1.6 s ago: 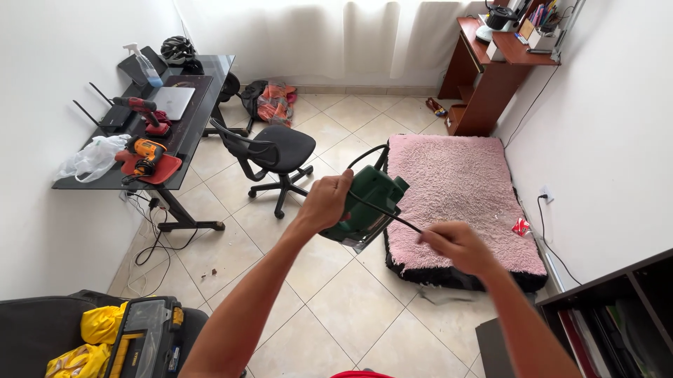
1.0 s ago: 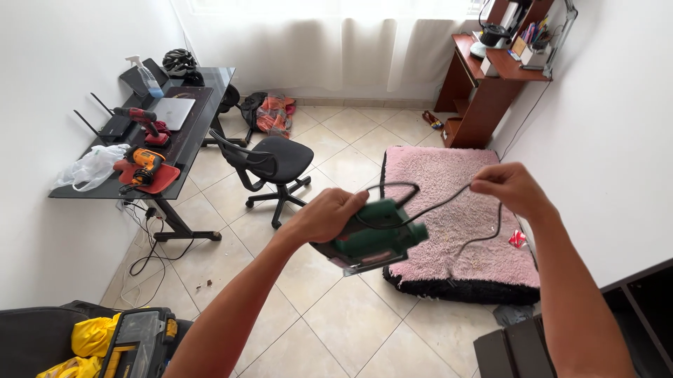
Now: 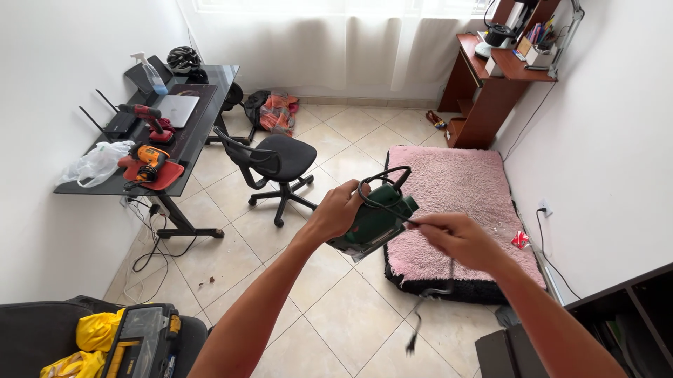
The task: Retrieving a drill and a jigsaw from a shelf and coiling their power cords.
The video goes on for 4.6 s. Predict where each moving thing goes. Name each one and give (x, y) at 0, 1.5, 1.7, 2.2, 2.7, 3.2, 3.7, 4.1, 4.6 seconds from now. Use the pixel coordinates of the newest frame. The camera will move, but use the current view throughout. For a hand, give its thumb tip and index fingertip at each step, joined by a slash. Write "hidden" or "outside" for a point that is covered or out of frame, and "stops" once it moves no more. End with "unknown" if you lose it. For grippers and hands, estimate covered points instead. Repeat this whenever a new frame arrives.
green jigsaw with black power cord: (373, 220) (385, 212) (388, 212) (411, 230) (363, 217) (378, 216) (376, 215) (348, 214) (280, 208)
left hand: (369, 187)/(363, 208) (376, 177)/(385, 162) (373, 183)/(385, 175) (417, 210)/(409, 207) (376, 190)/(366, 178) (365, 180)/(377, 162) (378, 179)/(370, 181) (342, 175)/(338, 182) (266, 172)/(270, 182)
right hand: (424, 229)/(409, 222) (423, 220)/(437, 224) (458, 208)/(450, 217) (432, 182)/(436, 177) (383, 210)/(380, 212) (410, 199)/(407, 202) (431, 213)/(431, 214) (414, 210)/(413, 222) (329, 194)/(320, 200)

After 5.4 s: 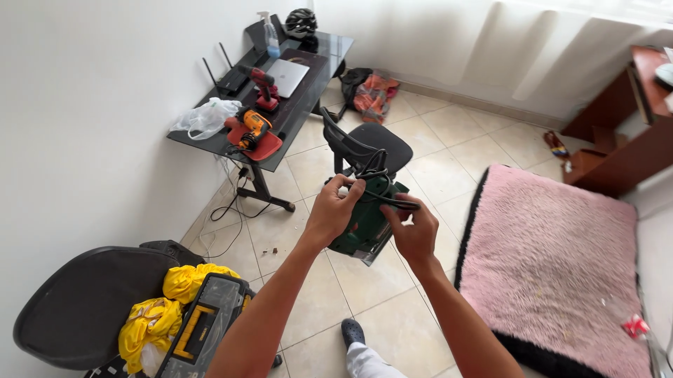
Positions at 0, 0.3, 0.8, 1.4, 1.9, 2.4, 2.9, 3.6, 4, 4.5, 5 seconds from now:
green jigsaw with black power cord: (367, 222) (375, 191) (364, 172) (315, 140) (291, 116) (287, 120) (286, 113) (296, 121) (291, 108) (318, 71) (327, 67)
left hand: (363, 181)/(359, 191) (373, 156)/(364, 170) (359, 148)/(352, 156) (314, 123)/(311, 128) (289, 94)/(291, 80) (285, 99)/(288, 97) (286, 94)/(290, 80) (302, 111)/(306, 85) (294, 93)/(284, 69) (324, 64)/(309, 47) (329, 63)/(318, 57)
right hand: (390, 208)/(396, 204) (397, 188)/(401, 184) (397, 153)/(390, 142) (341, 113)/(337, 114) (349, 106)/(344, 109) (326, 92)/(324, 94) (324, 92)/(336, 104) (314, 92)/(324, 102) (324, 91)/(333, 86) (339, 61)/(337, 59) (348, 45)/(345, 44)

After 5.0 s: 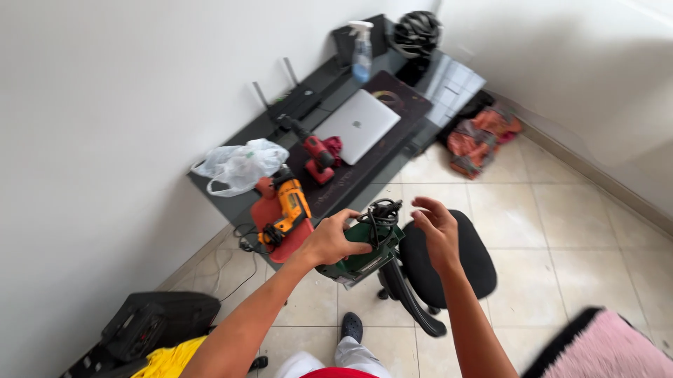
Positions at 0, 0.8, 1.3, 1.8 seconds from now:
green jigsaw with black power cord: (365, 250) (259, 211) (244, 195) (255, 197)
left hand: (368, 255)/(361, 214) (227, 202)/(232, 207) (217, 195)/(228, 199) (231, 207)/(237, 205)
right hand: (414, 214)/(411, 203) (285, 212)/(287, 214) (270, 186)/(281, 189) (279, 191)/(289, 192)

